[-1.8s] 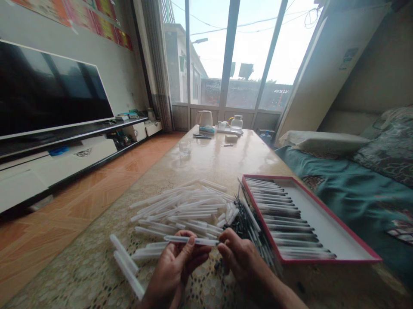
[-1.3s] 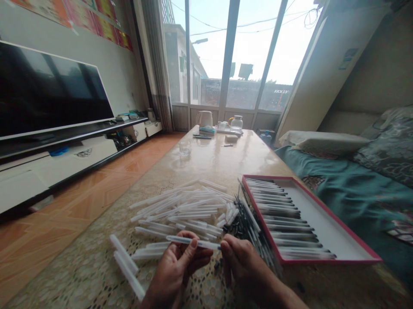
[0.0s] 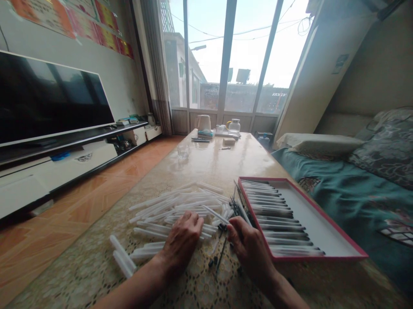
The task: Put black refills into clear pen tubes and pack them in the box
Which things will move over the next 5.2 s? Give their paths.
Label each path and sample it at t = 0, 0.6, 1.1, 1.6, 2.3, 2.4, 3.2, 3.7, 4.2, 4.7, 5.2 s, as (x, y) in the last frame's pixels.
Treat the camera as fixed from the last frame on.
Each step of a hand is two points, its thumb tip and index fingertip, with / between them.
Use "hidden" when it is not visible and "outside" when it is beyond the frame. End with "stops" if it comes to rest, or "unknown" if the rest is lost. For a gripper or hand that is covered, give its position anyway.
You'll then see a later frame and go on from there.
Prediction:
clear pen tube: (218, 215) (215, 230) (208, 238) (206, 244) (217, 231) (239, 206) (268, 212) hidden hidden hidden hidden
clear pen tube: hidden hidden hidden hidden hidden hidden hidden hidden (195, 230) (185, 231) (185, 232)
clear pen tip cap: hidden (191, 232) (190, 237) (191, 242) hidden hidden hidden hidden hidden hidden hidden
left hand: (197, 229)/(207, 229) (193, 228)/(191, 228) (193, 232)/(191, 239) (194, 234)/(194, 253) (198, 240)/(200, 239) (195, 236)/(199, 234) (187, 228)/(185, 235) (192, 232)/(189, 238) (197, 235)/(201, 230) (189, 230)/(191, 231) (190, 231)/(191, 232)
right hand: (230, 226)/(229, 234) (231, 238)/(227, 238) (226, 245)/(223, 246) (219, 250)/(223, 257) (233, 235)/(233, 240) (252, 218)/(248, 217) (261, 212)/(257, 212) (219, 233)/(217, 235) (220, 234)/(220, 236) (220, 240)/(216, 244) (223, 238)/(217, 244)

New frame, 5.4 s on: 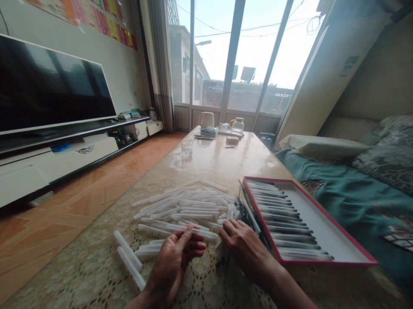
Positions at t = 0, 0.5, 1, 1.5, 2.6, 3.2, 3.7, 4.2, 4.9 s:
black pen refill: (230, 230) (247, 218) (243, 223) hidden hidden hidden hidden hidden hidden
right hand: (226, 239)/(221, 241) (256, 216)/(254, 218) (252, 221)/(250, 222) (233, 256)/(229, 254) (230, 242)/(226, 246) (222, 243)/(223, 245) (224, 233)/(223, 249) (222, 238)/(222, 247) (222, 237)/(223, 249)

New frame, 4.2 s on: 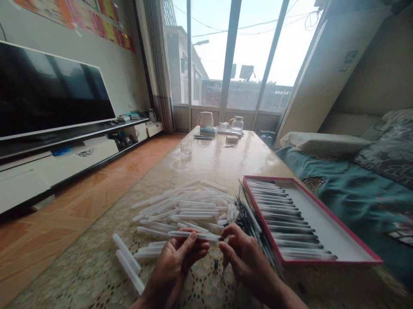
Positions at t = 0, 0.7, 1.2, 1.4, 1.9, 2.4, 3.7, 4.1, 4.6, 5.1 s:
clear pen tube: (194, 235) (195, 236) (195, 236) (195, 236) (197, 238) (206, 234) (239, 203) stops
left hand: (200, 235)/(198, 233) (199, 234)/(199, 234) (199, 235)/(199, 234) (199, 235)/(199, 234) (203, 236)/(202, 236) (214, 246)/(213, 238) (221, 220)/(228, 224) (222, 226)/(226, 225) (226, 221)/(229, 227) (197, 296)/(199, 301)
right hand: (221, 239)/(222, 248) (222, 238)/(223, 251) (223, 237)/(224, 252) (222, 238)/(223, 251) (226, 233)/(226, 253) (226, 238)/(222, 241) (248, 216)/(245, 217) stops

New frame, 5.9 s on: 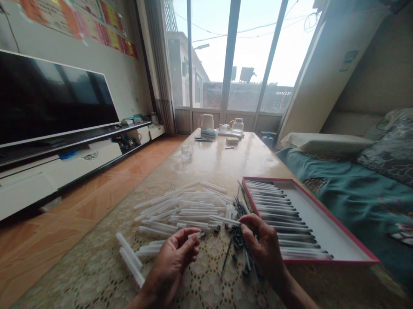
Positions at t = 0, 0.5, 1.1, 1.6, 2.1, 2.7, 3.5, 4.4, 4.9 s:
clear pen tube: (227, 221) (216, 234) (212, 241) (213, 247) (275, 196) hidden hidden hidden hidden
clear pen tip cap: (197, 235) (196, 234) (200, 238) (200, 244) hidden hidden hidden hidden hidden
left hand: (200, 234)/(198, 231) (196, 231)/(196, 239) (203, 235)/(201, 241) (205, 242)/(205, 247) (198, 230)/(201, 229) (196, 231)/(195, 231) (203, 237)/(204, 239) (204, 235)/(204, 239) (204, 235)/(205, 226)
right hand: (241, 225)/(238, 227) (234, 238)/(231, 241) (224, 248)/(226, 254) (223, 251)/(226, 270) (285, 207)/(279, 202) (276, 207)/(271, 204) (219, 214)/(216, 215) (219, 217)/(215, 214) (222, 228)/(219, 229)

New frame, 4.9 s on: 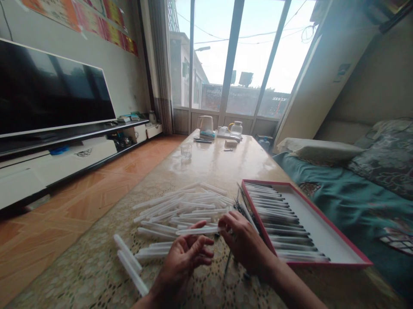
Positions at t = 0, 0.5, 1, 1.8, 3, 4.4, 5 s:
clear pen tube: (197, 231) (191, 234) (184, 231) (199, 238) stops
black pen refill: (228, 262) (224, 254) (224, 225) (228, 240) hidden hidden hidden
left hand: (208, 237)/(208, 228) (196, 230)/(197, 234) (187, 225)/(190, 230) (201, 236)/(205, 237) (199, 235)/(203, 235) (202, 235)/(204, 237) (203, 236)/(205, 237)
right hand: (225, 230)/(221, 231) (230, 246)/(226, 252) (233, 230)/(232, 237) (246, 226)/(234, 233) (221, 243)/(224, 244) (224, 240)/(223, 246) (225, 239)/(226, 254)

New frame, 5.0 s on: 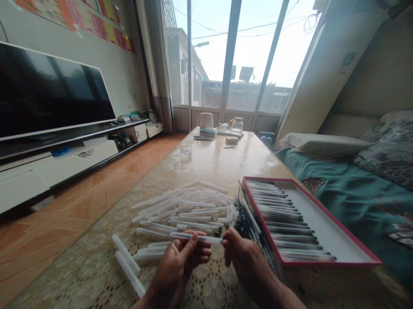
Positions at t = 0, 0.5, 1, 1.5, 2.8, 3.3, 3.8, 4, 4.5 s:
clear pen tube: (196, 238) (197, 238) (197, 238) (197, 237) (200, 240) (202, 239) (217, 220) (217, 220) (220, 228)
left hand: (202, 235)/(204, 237) (202, 234)/(203, 236) (201, 234)/(203, 236) (200, 233)/(203, 236) (206, 238)/(209, 239) (210, 244)/(208, 237) (177, 233)/(186, 225) (179, 232)/(187, 230) (197, 231)/(196, 228)
right hand: (224, 239)/(226, 254) (226, 238)/(229, 256) (224, 240)/(224, 248) (225, 241)/(224, 248) (227, 237)/(232, 260) (224, 245)/(219, 248) (233, 234)/(229, 237) (235, 232)/(228, 233) (242, 232)/(236, 233)

